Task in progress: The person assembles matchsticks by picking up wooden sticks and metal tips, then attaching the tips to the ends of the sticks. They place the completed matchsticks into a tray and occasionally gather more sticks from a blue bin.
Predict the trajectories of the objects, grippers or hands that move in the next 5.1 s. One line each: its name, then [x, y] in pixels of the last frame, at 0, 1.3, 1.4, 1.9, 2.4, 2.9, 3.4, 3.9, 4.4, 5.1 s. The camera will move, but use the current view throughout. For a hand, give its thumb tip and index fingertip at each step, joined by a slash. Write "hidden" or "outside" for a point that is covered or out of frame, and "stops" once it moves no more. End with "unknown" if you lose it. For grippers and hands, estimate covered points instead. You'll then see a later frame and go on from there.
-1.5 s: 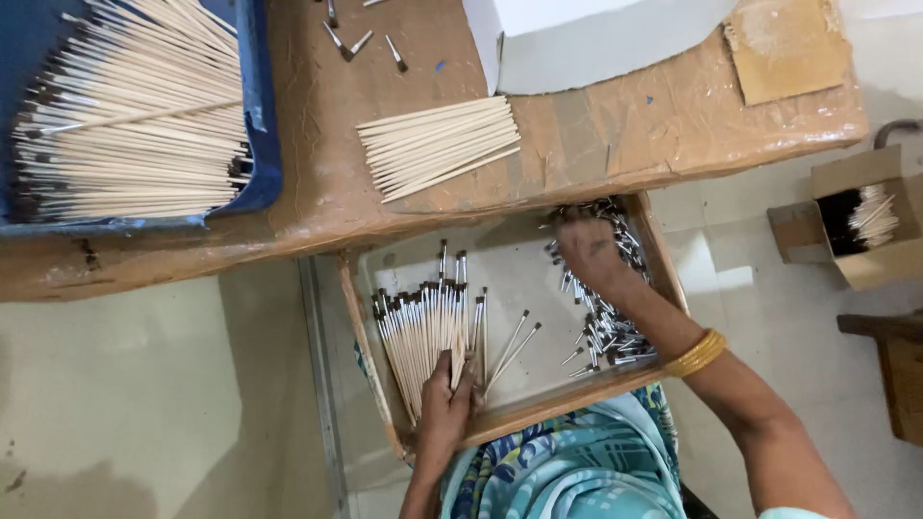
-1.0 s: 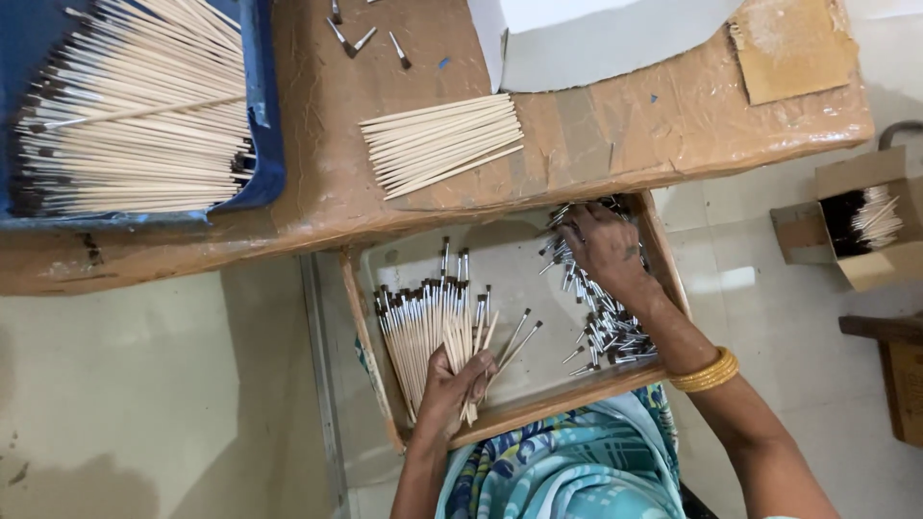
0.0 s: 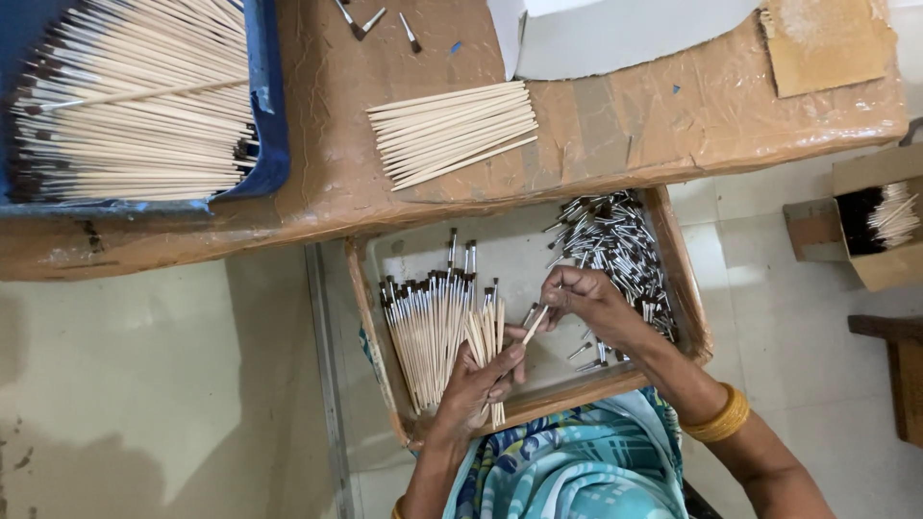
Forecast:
first bundle of wooden sticks: [487, 353] [464, 358] [471, 346] [477, 360] [462, 356] [474, 357] [494, 350] [466, 355] [479, 351] [460, 354]
wooden brush handle: [531, 332] [505, 324] [505, 324] [505, 324] hidden hidden hidden hidden hidden hidden
left hand: [516, 350]/[523, 337] [476, 352]/[486, 339] [482, 348]/[492, 336] [506, 354]/[510, 338] [473, 357]/[473, 348] [496, 344]/[506, 332] [487, 367]/[485, 330] [483, 347]/[476, 326] [506, 344]/[508, 328] [475, 357]/[481, 352]
right hand: [549, 294]/[545, 301] [575, 287]/[553, 270] [546, 285]/[545, 278] [545, 289]/[544, 293] [556, 248]/[550, 237] [538, 281]/[531, 285] [538, 286]/[533, 285] [562, 216]/[557, 197] [535, 289]/[536, 293] [564, 252]/[557, 238]

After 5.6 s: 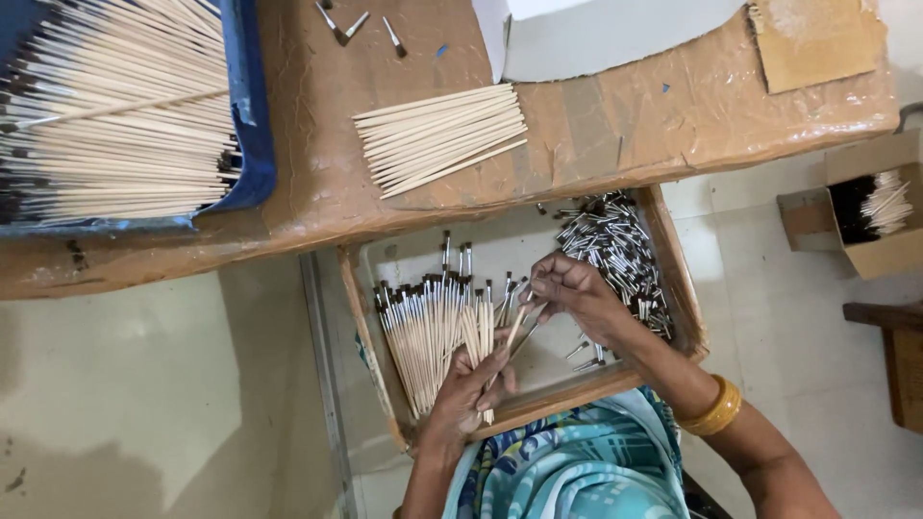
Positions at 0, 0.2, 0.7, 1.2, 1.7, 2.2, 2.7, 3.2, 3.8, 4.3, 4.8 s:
first bundle of wooden sticks: [479, 350] [480, 351] [479, 346] [476, 354] [491, 348] [465, 347] [479, 354] [492, 346] [479, 350] [478, 344] [521, 345]
left hand: [500, 351]/[513, 333] [505, 353]/[517, 336] [473, 365]/[467, 331] [497, 357]/[507, 338] [503, 358]/[506, 341] [482, 353]/[489, 352] [502, 350]/[513, 338] [493, 359]/[491, 331] [500, 351]/[500, 330] [513, 345]/[517, 333] [509, 361]/[517, 338]
right hand: [540, 285]/[534, 284] [543, 294]/[540, 295] [549, 283]/[546, 267] [535, 288]/[529, 290] [526, 305]/[525, 312] [540, 216]/[540, 205] [541, 282]/[537, 291] [543, 280]/[528, 273] [546, 244]/[545, 237] [534, 298]/[532, 305] [587, 233]/[577, 221]

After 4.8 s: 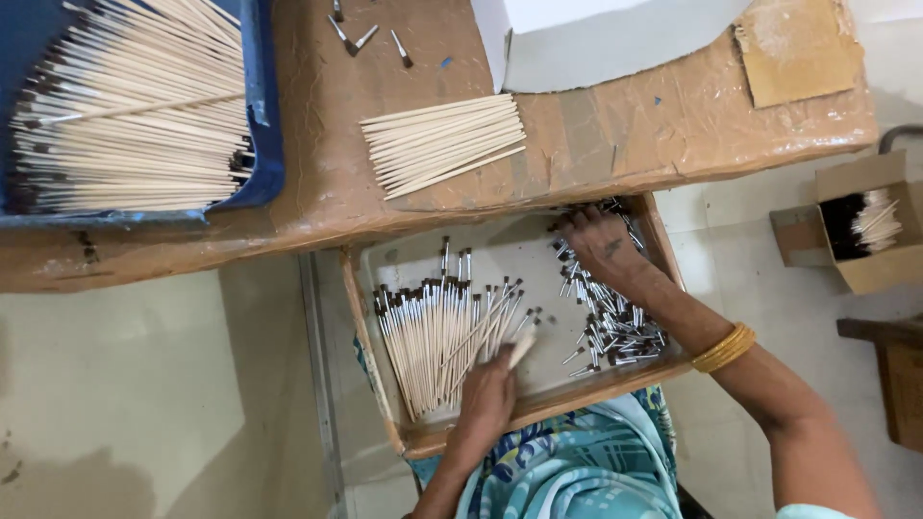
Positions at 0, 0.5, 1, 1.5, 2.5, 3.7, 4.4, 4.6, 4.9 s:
first bundle of wooden sticks: [518, 352] [482, 362] [484, 364] [455, 354] [472, 363] [474, 360] [484, 356] [473, 349] [471, 350]
wooden brush handle: hidden [513, 333] [522, 338] [501, 358] hidden hidden hidden hidden hidden
wooden brush handle: hidden hidden hidden hidden hidden [497, 337] [515, 339] [516, 330] [516, 330]
left hand: [506, 368]/[514, 345] [505, 358]/[509, 335] [511, 356]/[520, 349] [465, 355]/[472, 343] [500, 356]/[509, 345] [491, 358]/[499, 340] [507, 361]/[511, 343] [477, 358]/[475, 345] [473, 361]/[483, 351]
right hand: [581, 241]/[572, 229] [545, 282]/[540, 286] [535, 310]/[536, 313] [570, 258]/[562, 238] [535, 292]/[530, 299] [531, 279]/[529, 279] [528, 308]/[526, 314] [561, 263]/[547, 245] [562, 243]/[562, 238]

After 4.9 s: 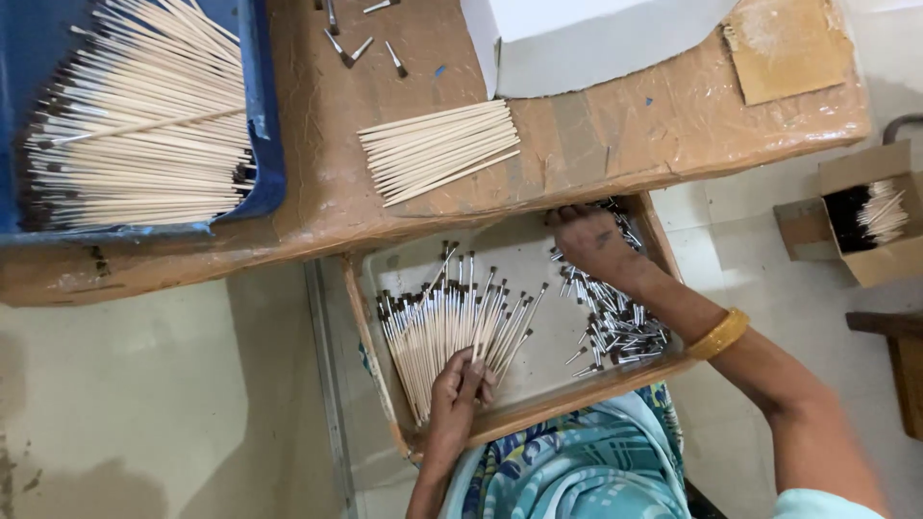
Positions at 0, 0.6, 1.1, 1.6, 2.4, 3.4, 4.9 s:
first bundle of wooden sticks: [477, 353] [488, 363] [498, 359] [475, 353] hidden hidden hidden
second bundle of wooden sticks: [438, 150] [438, 150] [438, 150] [438, 150] [438, 150] [436, 172] [481, 359]
wooden brush handle: hidden hidden hidden hidden [509, 340] [532, 340] [532, 340]
left hand: [479, 364]/[489, 354] [507, 360]/[514, 349] [509, 366]/[514, 351] [475, 369]/[476, 352] [500, 363]/[504, 349] [472, 331]/[473, 314] [499, 357]/[504, 359]
right hand: [566, 245]/[566, 240] [539, 308]/[538, 310] [536, 309]/[542, 314] [569, 256]/[557, 241] [518, 314]/[520, 316] [455, 173]/[431, 131] [564, 232]/[555, 221]

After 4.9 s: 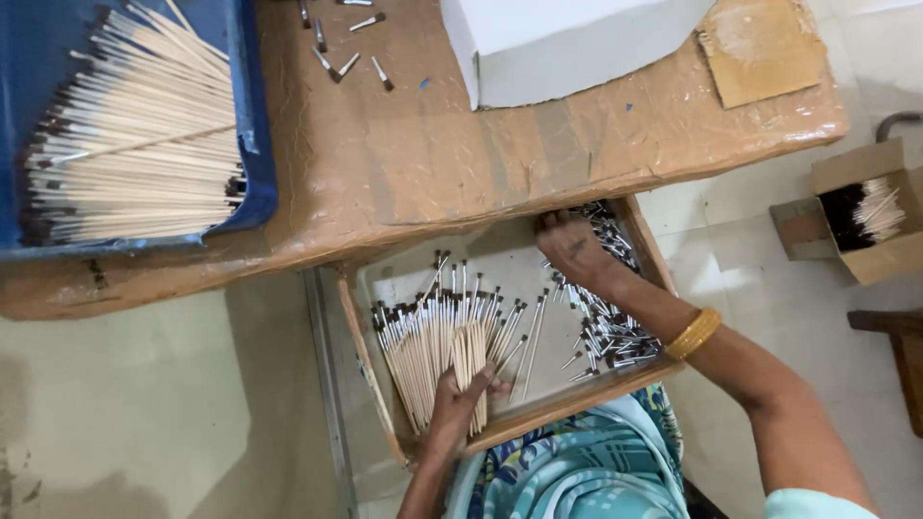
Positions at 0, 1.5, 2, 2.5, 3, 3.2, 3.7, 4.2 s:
second bundle of wooden sticks: [472, 372] [497, 380] [468, 368] [455, 377] [467, 374] [456, 369] [464, 367] [458, 378]
left hand: [490, 370]/[494, 371] [496, 387]/[494, 358] [460, 387]/[456, 360] [469, 367]/[475, 357] [461, 396]/[455, 360] [478, 372]/[469, 348] [491, 362]/[494, 350] [469, 382]/[471, 370]
right hand: [553, 245]/[543, 234] [523, 324]/[522, 330] [528, 342]/[512, 331] [574, 315]/[552, 291] [564, 251]/[566, 248] [553, 264]/[554, 258] [529, 301]/[528, 306] [539, 259]/[536, 249]

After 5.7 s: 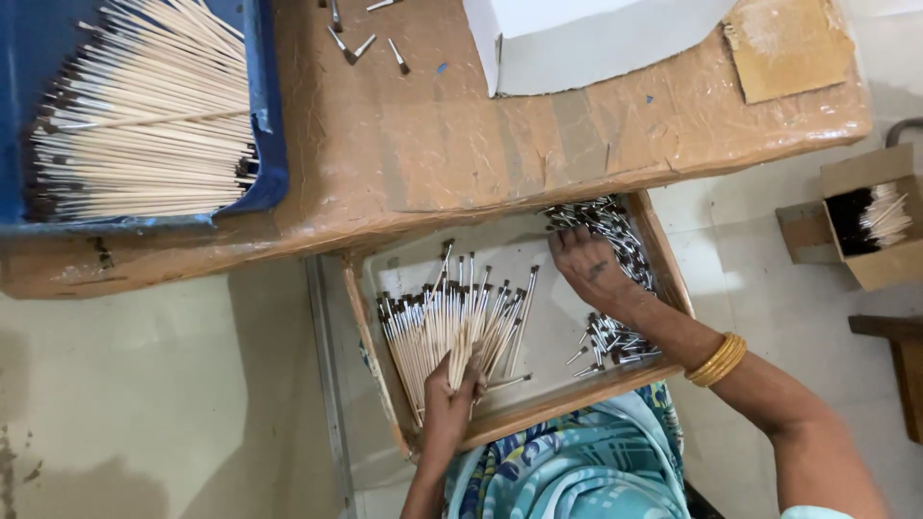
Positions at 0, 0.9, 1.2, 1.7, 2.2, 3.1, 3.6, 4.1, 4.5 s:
second bundle of wooden sticks: [460, 363] [474, 358] [488, 360] [456, 366] [472, 357] [507, 374] [448, 362] [478, 352] [485, 346]
wooden brush handle: hidden [520, 332] [522, 332] [523, 356] hidden hidden hidden hidden hidden
left hand: [477, 363]/[481, 345] [500, 354]/[508, 342] [507, 365]/[505, 344] [471, 368]/[479, 357] [496, 350]/[504, 337] [496, 384]/[502, 347] [465, 363]/[471, 370] [504, 344]/[513, 327] [518, 351]/[520, 336]
right hand: [575, 259]/[562, 236] [542, 293]/[542, 299] [537, 302]/[537, 308] [579, 248]/[571, 235] [541, 284]/[539, 290] [536, 306]/[531, 311] [560, 231]/[554, 223] [549, 271]/[546, 271] [540, 294]/[545, 296]

